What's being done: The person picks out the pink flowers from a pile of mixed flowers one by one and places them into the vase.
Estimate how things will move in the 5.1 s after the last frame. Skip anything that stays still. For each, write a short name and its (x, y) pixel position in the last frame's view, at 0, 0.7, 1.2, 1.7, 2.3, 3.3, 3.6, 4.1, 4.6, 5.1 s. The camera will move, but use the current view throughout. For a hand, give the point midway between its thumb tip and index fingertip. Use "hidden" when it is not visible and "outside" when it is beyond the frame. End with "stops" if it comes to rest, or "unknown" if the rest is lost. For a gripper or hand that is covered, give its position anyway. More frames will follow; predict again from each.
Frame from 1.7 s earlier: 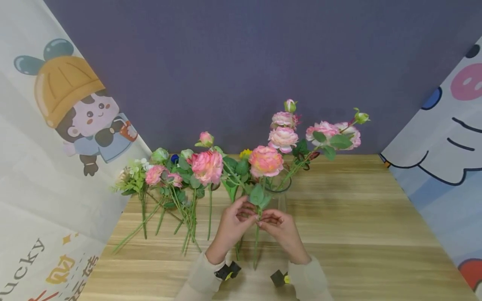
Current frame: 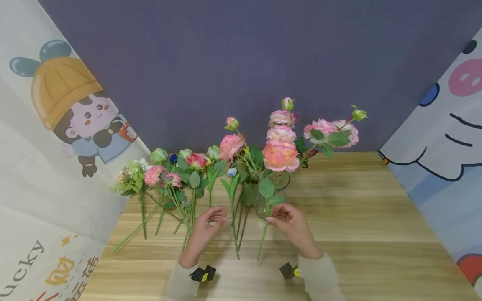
coral pink peony stem with two blooms and a bud: (264, 169) (289, 151) (305, 139) (326, 125) (336, 108) (341, 94) (326, 101) (303, 114) (290, 126) (286, 131)
left hand: (226, 215) (202, 209) (195, 209) (192, 208) (189, 208) (183, 208) (180, 207) stops
right hand: (271, 219) (289, 206) (298, 198) (312, 181) (318, 160) (312, 148) (303, 155) (292, 164) (283, 173) (281, 178)

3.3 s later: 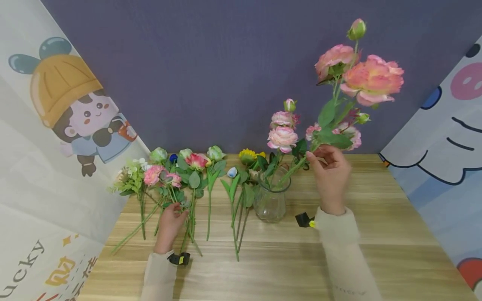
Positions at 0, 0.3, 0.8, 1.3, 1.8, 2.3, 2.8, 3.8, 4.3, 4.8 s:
coral pink peony stem with two blooms and a bud: (345, 96) (329, 103) (306, 115) (292, 127) (288, 132) (285, 135) (289, 134) (307, 129) (301, 131) (296, 133)
right hand: (314, 150) (305, 157) (293, 166) (285, 174) (282, 179) (282, 181) (284, 181) (292, 176) (290, 178) (284, 183)

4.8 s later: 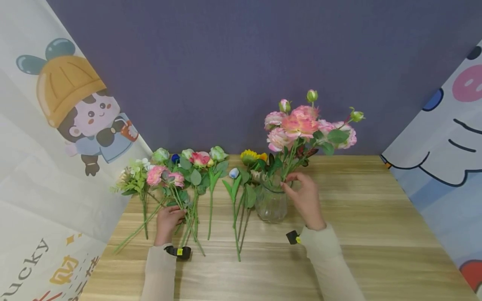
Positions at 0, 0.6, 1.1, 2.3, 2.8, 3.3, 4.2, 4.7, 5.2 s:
coral pink peony stem with two blooms and a bud: (171, 189) (171, 189) (171, 187) (168, 170) (173, 168) (178, 166) (224, 171) (240, 173) (239, 169)
left hand: (183, 211) (184, 211) (183, 209) (182, 194) (184, 192) (193, 191) (239, 197) (251, 198) (252, 196)
right hand: (286, 183) (288, 181) (297, 181) (299, 200) (295, 202) (288, 204) (251, 211) stops

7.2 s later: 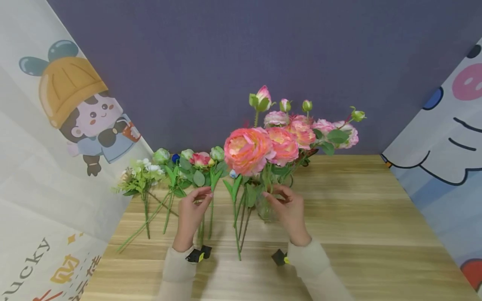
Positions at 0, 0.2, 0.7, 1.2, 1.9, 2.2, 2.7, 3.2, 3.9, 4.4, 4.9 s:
coral pink peony stem with two blooms and a bud: (264, 157) (269, 146) (283, 124) (283, 110) (270, 141) (270, 146) (262, 154) (252, 170) (239, 185) (241, 186) (234, 191)
left hand: (213, 192) (208, 197) (207, 201) (204, 201) (198, 203) (197, 204) (199, 208) (206, 208) (201, 214) (204, 215) (203, 208)
right hand: (269, 193) (273, 187) (284, 168) (285, 156) (285, 163) (284, 168) (283, 176) (280, 178) (278, 187) (277, 190) (278, 192)

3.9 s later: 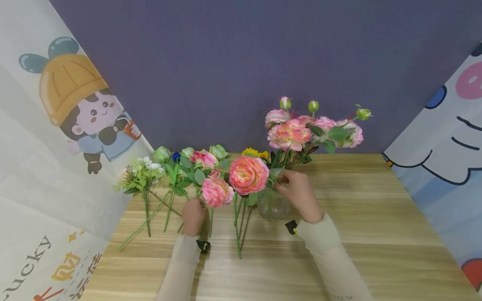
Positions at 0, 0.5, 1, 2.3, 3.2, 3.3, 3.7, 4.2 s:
coral pink peony stem with two blooms and a bud: (240, 182) (241, 183) (234, 188) (247, 189) stops
single pink rose stem: (200, 177) (200, 177) (199, 174) (191, 161) (191, 156) (191, 155) (188, 154) (227, 155)
left hand: (201, 212) (204, 213) (204, 206) (203, 192) (205, 192) (205, 192) (205, 198) (235, 210)
right hand: (279, 185) (278, 188) (278, 189) (277, 183) (285, 183) (286, 182) (296, 183) (291, 185)

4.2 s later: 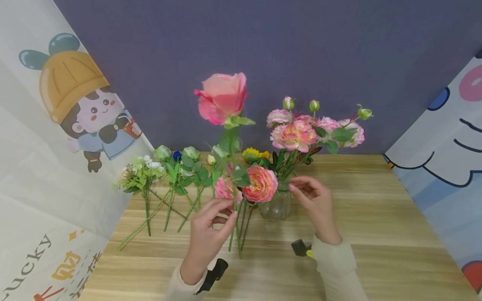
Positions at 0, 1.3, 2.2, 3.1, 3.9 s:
single pink rose stem: (230, 155) (317, 165) (367, 148) (391, 137) (353, 136)
left hand: (237, 211) (286, 217) (278, 196) (281, 192) (282, 191)
right hand: (294, 185) (298, 189) (342, 166) (361, 152) (328, 155)

